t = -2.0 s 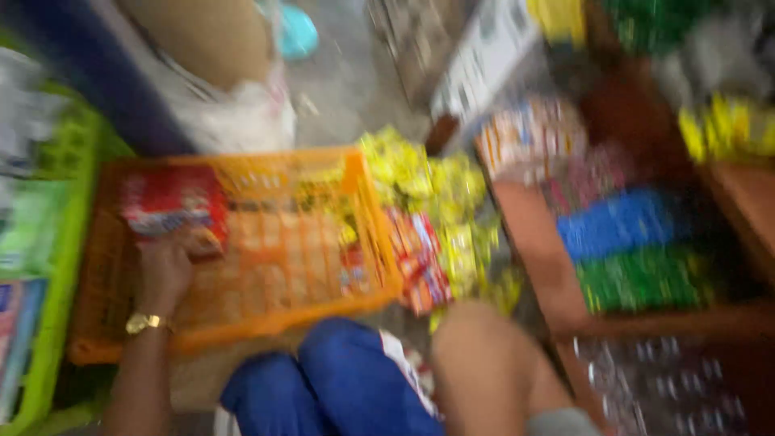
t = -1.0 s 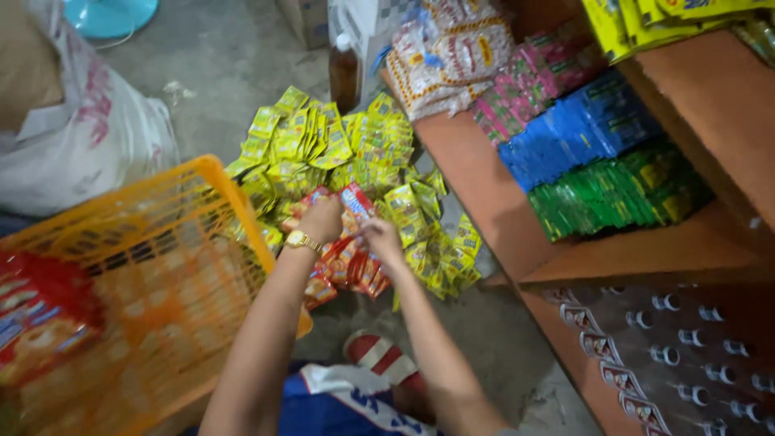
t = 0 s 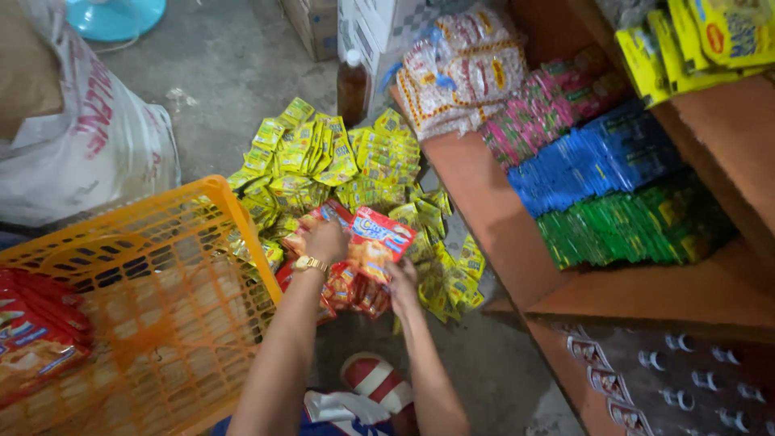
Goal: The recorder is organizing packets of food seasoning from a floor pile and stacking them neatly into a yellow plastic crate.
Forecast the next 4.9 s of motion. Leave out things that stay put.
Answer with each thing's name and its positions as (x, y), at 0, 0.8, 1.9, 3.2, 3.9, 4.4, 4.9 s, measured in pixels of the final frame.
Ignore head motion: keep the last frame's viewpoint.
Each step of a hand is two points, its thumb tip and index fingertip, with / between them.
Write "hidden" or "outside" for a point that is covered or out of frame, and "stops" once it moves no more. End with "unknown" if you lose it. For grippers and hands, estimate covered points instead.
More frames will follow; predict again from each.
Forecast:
red Crispy Fry packet: (377, 245) (366, 259) (15, 351) (31, 333) (40, 328) (46, 330) (25, 354)
left hand: (346, 233)/(335, 231) (326, 270)/(328, 249) outside (31, 375)/(30, 373) (6, 374)/outside outside/(13, 386) outside
right hand: (388, 259)/(390, 250) (377, 283)/(374, 272) (22, 353)/(25, 359) (44, 400)/(22, 395) (61, 384)/(50, 380) (74, 380)/(59, 377) (138, 433)/(95, 424)

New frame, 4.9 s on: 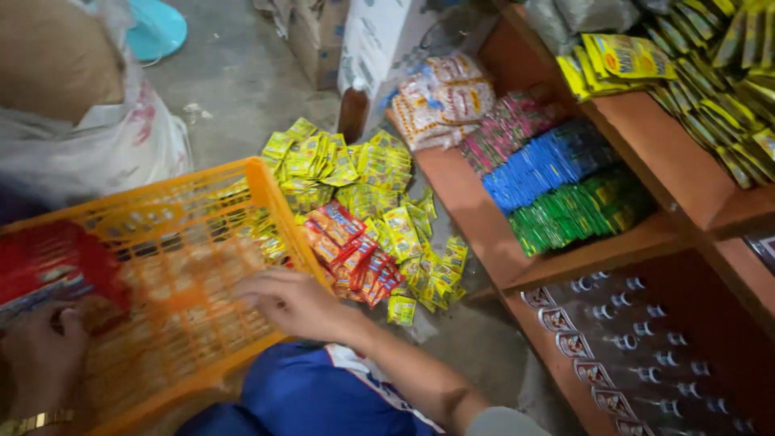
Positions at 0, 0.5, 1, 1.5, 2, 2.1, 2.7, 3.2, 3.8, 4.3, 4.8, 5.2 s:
red Crispy Fry packet: (333, 230) (333, 230) (355, 225) (360, 233) (386, 220) (392, 218) (345, 221) (47, 307) (38, 333) (32, 328) (33, 323) (43, 330)
left hand: (67, 307)/(67, 314) (297, 197)/(299, 192) (346, 221)/(344, 221) (347, 216)/(335, 219) (364, 221)/(365, 218) (370, 216)/(365, 216) (312, 222)/(304, 218) outside outside/(9, 354) (32, 350)/(27, 350) (59, 346)/outside (65, 354)/(58, 363)
right hand: (260, 310)/(232, 296) (377, 258)/(370, 257) (353, 243)/(354, 243) (364, 245)/(365, 241) (400, 234)/(396, 234) (402, 233)/(400, 232) (368, 230)/(366, 232) (97, 297)/(108, 291) (98, 314)/(96, 312) (94, 330)/(89, 319) (98, 354)/(74, 336) (105, 356)/(83, 355)

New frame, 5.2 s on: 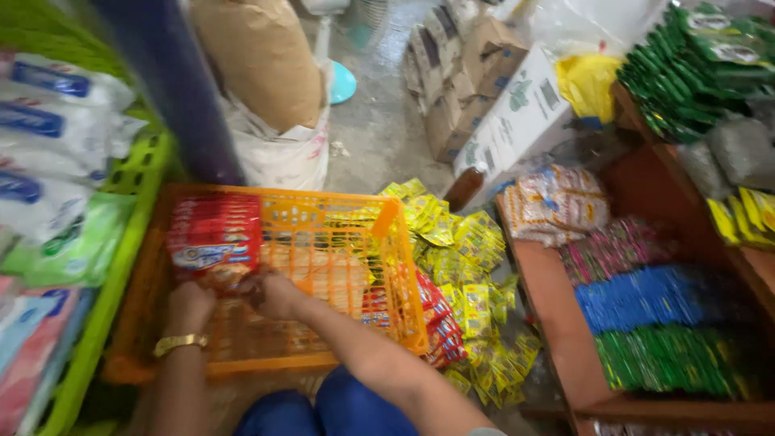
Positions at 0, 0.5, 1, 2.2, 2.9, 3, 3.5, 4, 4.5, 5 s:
red Crispy Fry packet: (216, 264) (199, 269) (197, 272) hidden hidden hidden hidden (200, 262) (200, 262) hidden
red Crispy Fry packet: hidden (423, 281) (423, 281) (443, 280) (449, 267) (454, 267) (493, 277) (464, 265) (307, 253) (196, 273)
left hand: (211, 289)/(201, 294) (200, 295)/(191, 286) (187, 299)/(188, 283) (431, 267)/(426, 268) (436, 256)/(418, 255) (435, 257)/(422, 257) (479, 266)/(481, 266) (446, 255)/(447, 248) (273, 244)/(271, 236) (157, 275)/(154, 265)
right hand: (249, 301)/(237, 294) (242, 306)/(235, 291) (246, 305)/(237, 292) (431, 292)/(430, 290) (457, 284)/(461, 282) (464, 283)/(468, 282) (499, 290)/(496, 284) (476, 270)/(477, 261) (345, 251)/(352, 260) (232, 260)/(232, 265)

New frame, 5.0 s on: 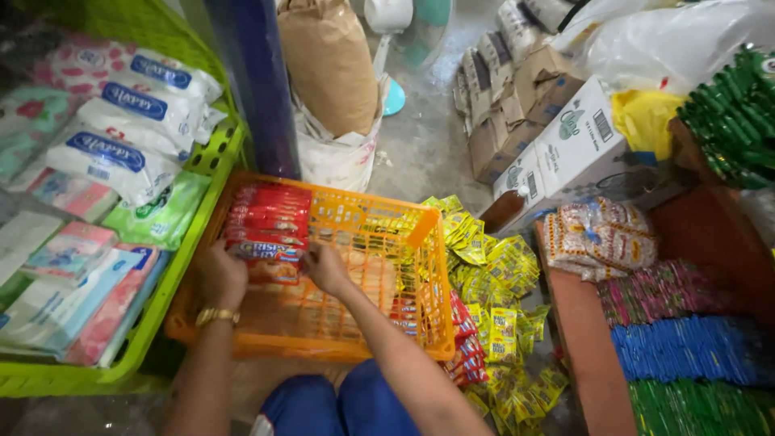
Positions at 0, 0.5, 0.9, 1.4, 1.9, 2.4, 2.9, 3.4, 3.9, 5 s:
left hand: (234, 254)/(232, 246) (251, 254)/(241, 238) (264, 261)/(263, 244) (266, 260)/(266, 244) (272, 264)/(266, 245) (271, 269)/(266, 249) (280, 257)/(283, 242) (521, 335)/(539, 314) (445, 331)/(441, 327) (440, 330)/(437, 329)
right hand: (300, 253)/(298, 257) (303, 274)/(293, 254) (306, 287)/(294, 283) (308, 286)/(294, 281) (302, 292)/(296, 286) (301, 289)/(294, 285) (344, 292)/(342, 270) (504, 321)/(502, 312) (444, 328)/(439, 331) (467, 355)/(463, 354)

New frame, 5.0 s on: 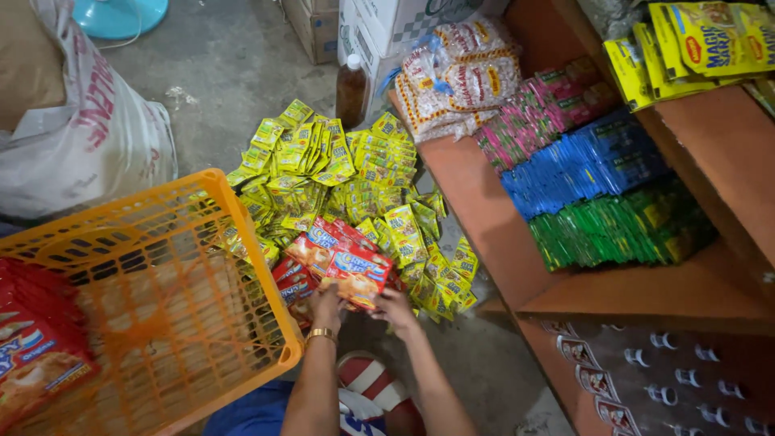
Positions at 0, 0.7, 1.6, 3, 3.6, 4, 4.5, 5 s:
red Crispy Fry packet: (356, 277) (418, 257) (25, 393) (31, 382) (41, 378) (51, 379) (13, 405) (13, 405)
left hand: (336, 280)/(333, 280) (382, 285)/(374, 279) outside outside outside outside outside (357, 350)/(361, 323)
right hand: (370, 294)/(367, 293) (429, 283)/(427, 266) outside/(16, 422) outside (53, 435)/(38, 435) outside outside/(68, 424) (354, 296)/(347, 302)

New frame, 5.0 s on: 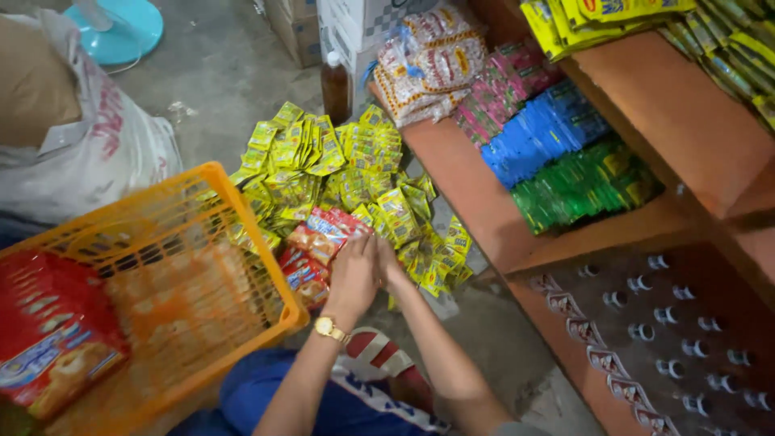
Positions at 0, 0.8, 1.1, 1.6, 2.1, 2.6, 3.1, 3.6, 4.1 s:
red Crispy Fry packet: (322, 236) (336, 229) (352, 246) (370, 252) (412, 249) (402, 237) (113, 313) (71, 369) (76, 369)
left hand: (372, 261)/(374, 239) (341, 254)/(335, 247) (341, 259)/(335, 253) (356, 265)/(348, 259) (393, 268)/(393, 264) (373, 250)/(371, 249) (45, 347)/(45, 337) (65, 389)/(59, 394) (88, 379)/(51, 385)
right hand: (365, 239)/(359, 244) (343, 255)/(343, 260) (363, 262)/(360, 263) (378, 262)/(377, 252) (416, 256)/(416, 249) (408, 247)/(413, 225) (149, 303)/(176, 301) (91, 350)/(98, 341) (108, 353)/(100, 334)

